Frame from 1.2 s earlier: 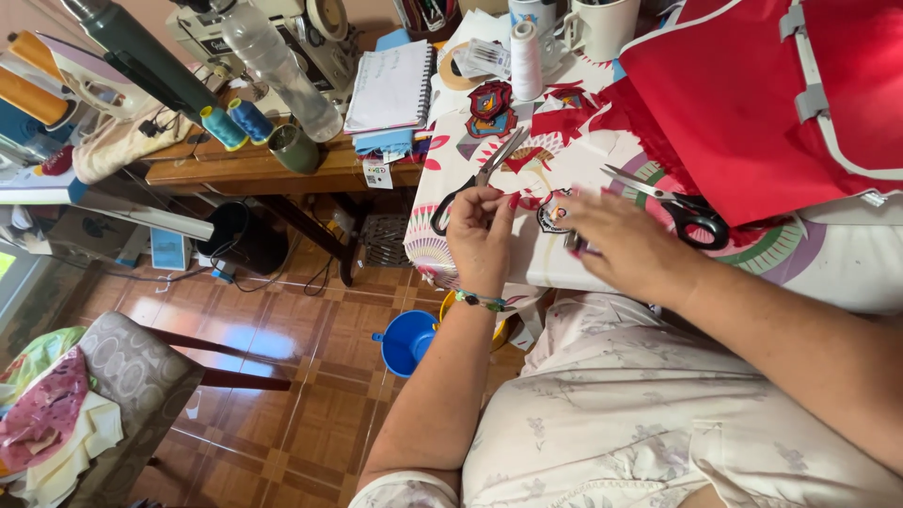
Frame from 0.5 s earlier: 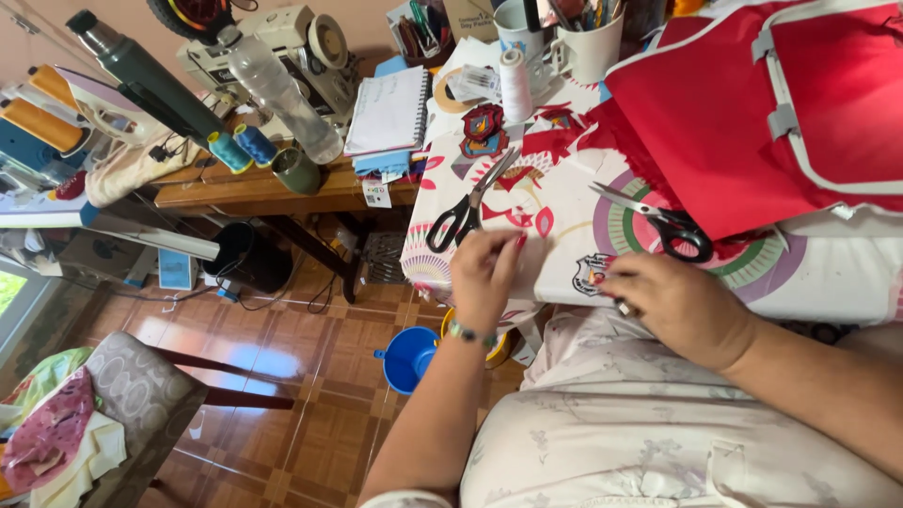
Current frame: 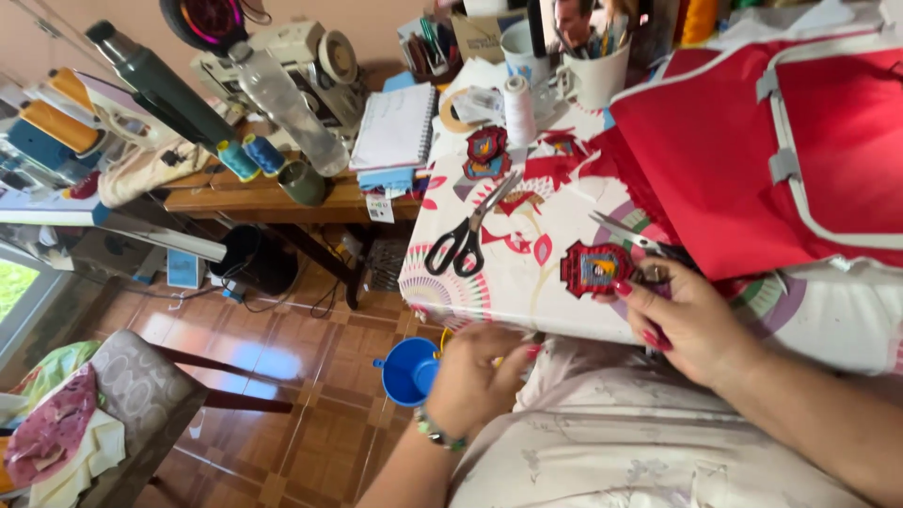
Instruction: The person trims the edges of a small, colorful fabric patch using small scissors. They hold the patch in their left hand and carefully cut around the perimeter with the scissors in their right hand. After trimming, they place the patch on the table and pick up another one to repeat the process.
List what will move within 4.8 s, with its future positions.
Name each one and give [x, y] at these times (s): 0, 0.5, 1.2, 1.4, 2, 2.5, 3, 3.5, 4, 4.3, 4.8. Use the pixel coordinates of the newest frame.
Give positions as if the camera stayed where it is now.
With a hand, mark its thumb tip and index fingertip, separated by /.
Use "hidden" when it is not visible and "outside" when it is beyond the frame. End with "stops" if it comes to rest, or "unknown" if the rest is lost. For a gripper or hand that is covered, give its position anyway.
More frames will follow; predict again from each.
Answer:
red and blue embroidered shield patch: [595, 270] [617, 302] [607, 284] [607, 282] [602, 285] [600, 283] [476, 149] [479, 152] stops
purple lighter: [652, 279] [678, 286] [674, 286] [684, 308] [693, 304] [685, 309] [678, 313] [673, 314] [678, 317] stops
left hand: [535, 346]/[506, 375] [605, 302]/[603, 296] [611, 293]/[607, 300] [603, 291]/[605, 300] [602, 292]/[604, 300] [601, 290]/[603, 299] [465, 149]/[451, 163] [475, 150]/[455, 159] [485, 134]/[473, 147] [554, 185]/[563, 141] [557, 177]/[563, 171]
right hand: [627, 288]/[636, 280] [633, 294]/[638, 289] [633, 291]/[637, 290] [674, 258]/[658, 295] [678, 275]/[692, 310] [683, 289]/[662, 312] [650, 335]/[655, 338] [646, 334]/[649, 342] [648, 336]/[654, 343] stops

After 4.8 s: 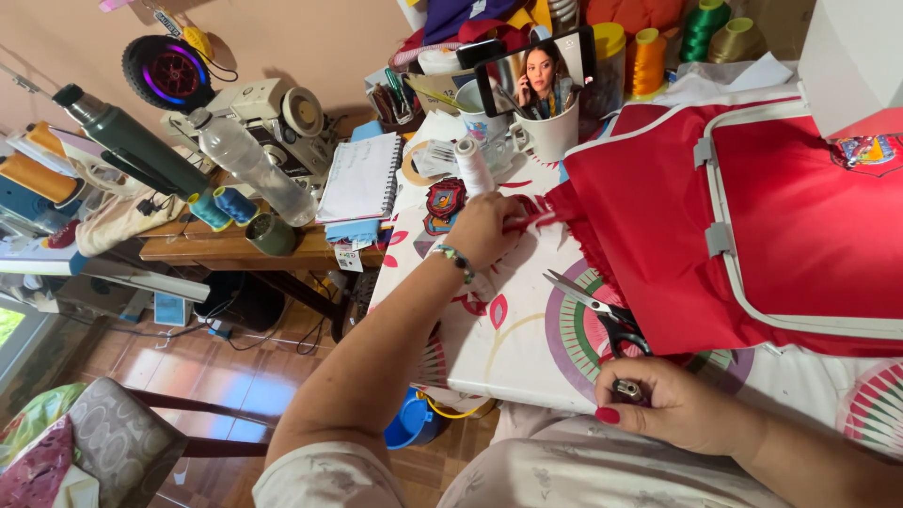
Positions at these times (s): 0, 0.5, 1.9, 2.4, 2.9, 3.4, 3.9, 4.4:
purple lighter: [629, 391] [628, 392] [693, 439] outside outside outside stops
red and blue embroidered shield patch: [522, 210] [520, 213] [517, 230] [541, 264] [521, 253] [499, 232] stops
red fabric scrap: [519, 224] [514, 276] stops
left hand: [517, 228]/[522, 222] [510, 226]/[509, 214] [502, 238]/[506, 233] [541, 271]/[535, 269] [498, 258]/[501, 239] [556, 291]/[552, 265] [550, 300]/[545, 275] [545, 295]/[541, 274]
right hand: [599, 412]/[605, 412] [598, 412]/[608, 414] [670, 462]/[664, 411] outside outside [854, 198]/[876, 184] [837, 158]/[900, 178] [900, 204]/outside

